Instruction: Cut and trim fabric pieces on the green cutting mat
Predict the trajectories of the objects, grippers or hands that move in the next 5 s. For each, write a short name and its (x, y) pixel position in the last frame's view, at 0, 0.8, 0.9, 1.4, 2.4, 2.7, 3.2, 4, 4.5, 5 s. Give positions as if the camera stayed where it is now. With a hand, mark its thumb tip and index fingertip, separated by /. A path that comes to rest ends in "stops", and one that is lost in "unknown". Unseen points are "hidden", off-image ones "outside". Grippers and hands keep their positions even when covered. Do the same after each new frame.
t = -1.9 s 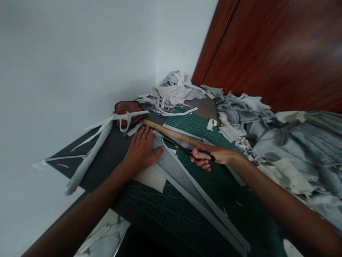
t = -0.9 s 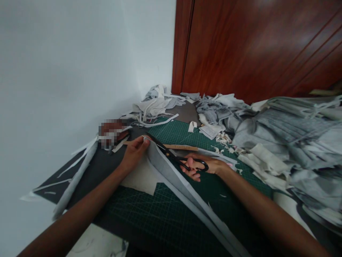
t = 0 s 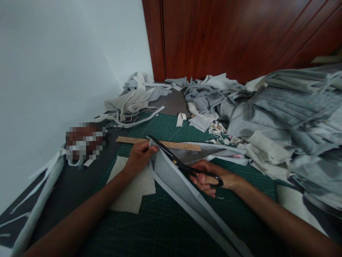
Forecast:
black tailor's scissors: (182, 166) (188, 154) (189, 150) (221, 120) (228, 125) stops
long narrow grey fabric strip with white edges: (191, 198) (194, 200) (194, 202) (203, 210) (199, 205) (183, 170) (176, 127) (177, 123) stops
wide grey fabric piece with pink tag: (193, 154) (193, 154) (193, 154) (193, 154) (193, 154) (193, 154) (193, 154) (200, 154) (206, 163) (233, 111)
left hand: (160, 145)/(155, 154) (156, 148)/(159, 142) (153, 150)/(157, 144) (163, 167)/(172, 175) (162, 161)/(162, 164) (147, 150)/(146, 155) (133, 131)/(137, 128) (181, 162)/(182, 151) (167, 174)/(166, 172) (162, 101)/(157, 94)
right hand: (198, 180)/(197, 184) (191, 174)/(200, 175) (189, 170)/(203, 169) (230, 135)/(230, 129) (194, 184)/(186, 164) (198, 179)/(190, 171) (242, 124)/(234, 119) (221, 162)/(216, 157) (239, 160)/(233, 160) (301, 114)/(288, 115)

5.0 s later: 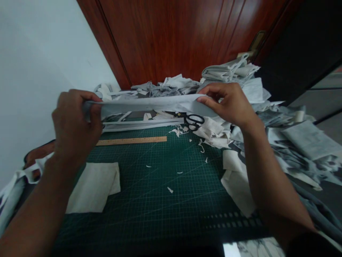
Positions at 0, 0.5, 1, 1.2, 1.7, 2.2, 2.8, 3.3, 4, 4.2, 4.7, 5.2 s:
wide grey fabric piece with pink tag: (152, 105) (162, 152) (166, 154) (168, 153) (168, 153) (168, 153) (165, 153) stops
wooden ruler: (126, 141) (126, 141) (126, 141) (126, 141) (126, 141) (126, 141) (129, 140) (125, 141) (141, 155) (135, 152) (130, 151) (130, 152)
left hand: (100, 107)/(98, 102) (132, 173)/(137, 179) (160, 152)/(166, 154) (162, 154)/(169, 147) (165, 160)/(169, 145) (167, 164)/(171, 146) (147, 137)/(149, 136) (145, 137)/(146, 137) (166, 166)/(166, 156) (164, 155)/(164, 148) (161, 151)/(165, 147) (161, 154)/(161, 152)
right hand: (196, 99)/(197, 101) (196, 151)/(197, 158) (183, 153)/(180, 156) (197, 149)/(191, 148) (203, 161)/(200, 157) (181, 155)/(178, 154) (167, 164)/(162, 149) (168, 159)/(162, 148) (175, 155)/(164, 146) (178, 151)/(166, 145) (172, 153)/(164, 149) (173, 154)/(167, 152)

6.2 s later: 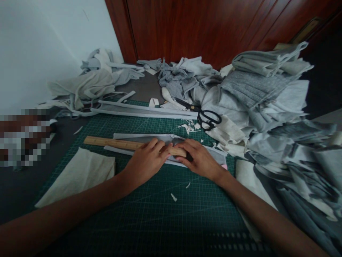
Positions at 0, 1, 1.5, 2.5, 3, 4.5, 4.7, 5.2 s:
wooden ruler: (136, 146) (142, 138) (143, 136) (145, 135) (145, 133) (146, 130) stops
left hand: (166, 154)/(170, 146) (171, 164)/(168, 164) (170, 165)/(168, 166) (169, 156)/(173, 145) (169, 157)/(171, 143) (169, 157)/(170, 140) stops
right hand: (176, 158)/(174, 150) (181, 148)/(179, 142) (183, 144)/(181, 139) (184, 143)/(177, 139) (187, 144)/(176, 138) (188, 144)/(178, 137) stops

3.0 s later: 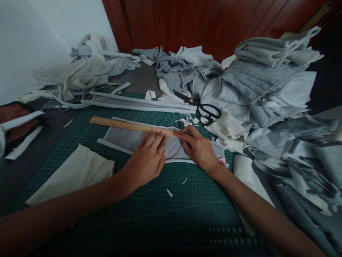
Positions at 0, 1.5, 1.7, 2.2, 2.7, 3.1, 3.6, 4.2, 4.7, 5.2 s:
wooden ruler: (139, 127) (140, 123) (140, 122) (138, 123) (135, 129) (137, 126) (137, 124) (139, 121) (140, 118) (142, 117)
left hand: (165, 152)/(168, 138) (165, 152)/(167, 135) (165, 152)/(167, 135) (164, 151)/(167, 134) (163, 151)/(166, 137) (162, 148)/(166, 135) (162, 147)/(164, 129) (161, 145)/(165, 128) (161, 144)/(165, 127) (161, 143)/(165, 125)
right hand: (184, 139)/(173, 133) (185, 139)/(175, 131) (185, 139)/(176, 131) (185, 140)/(175, 129) (185, 141)/(175, 132) (184, 140)/(175, 131) (183, 144)/(174, 133) (182, 144)/(173, 132) stops

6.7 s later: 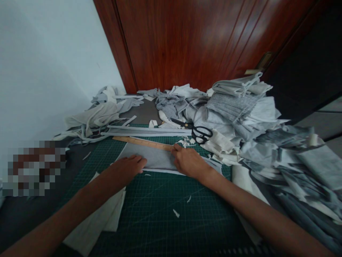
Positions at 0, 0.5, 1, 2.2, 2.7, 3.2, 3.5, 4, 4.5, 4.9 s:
wooden ruler: (145, 143) (140, 150) (147, 150) (147, 148) (147, 150) (143, 149) (143, 147) (141, 150) (148, 151) (147, 152)
wooden ruler: hidden hidden hidden (164, 118) (128, 142) (145, 152) (160, 150) (161, 152) (159, 159) (156, 169)
left hand: (137, 170)/(141, 171) (155, 157)/(153, 159) (161, 122)/(162, 123) (146, 107)/(141, 104) (81, 135)/(71, 137) (105, 157)/(112, 156) (125, 156)/(132, 157) (128, 160)/(129, 159) (128, 153)/(130, 153) (128, 153)/(127, 149)
right hand: (177, 158)/(173, 156) (176, 161)/(172, 158) (175, 159)/(172, 158) (173, 162)/(169, 158) (174, 164)/(170, 161) (174, 163)/(169, 154) (171, 165)/(166, 153) (167, 160)/(163, 153) (167, 160)/(163, 157) (160, 174)/(157, 169)

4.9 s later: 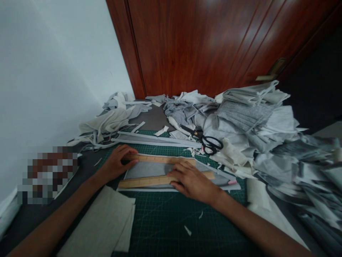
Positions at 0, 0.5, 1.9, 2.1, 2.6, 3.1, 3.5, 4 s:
wooden ruler: (167, 179) (166, 180) (166, 193) stops
left hand: (138, 160)/(137, 155) (136, 159)/(137, 157) (139, 163)/(141, 163) (146, 168)/(145, 164) (147, 169)/(148, 160) (148, 171)/(150, 158) stops
right hand: (171, 185)/(167, 179) (168, 186)/(165, 178) (172, 195)/(170, 197) (172, 195)/(171, 197) (179, 184)/(171, 179) (177, 194)/(176, 193) (176, 201)/(179, 196) (176, 201)/(179, 197)

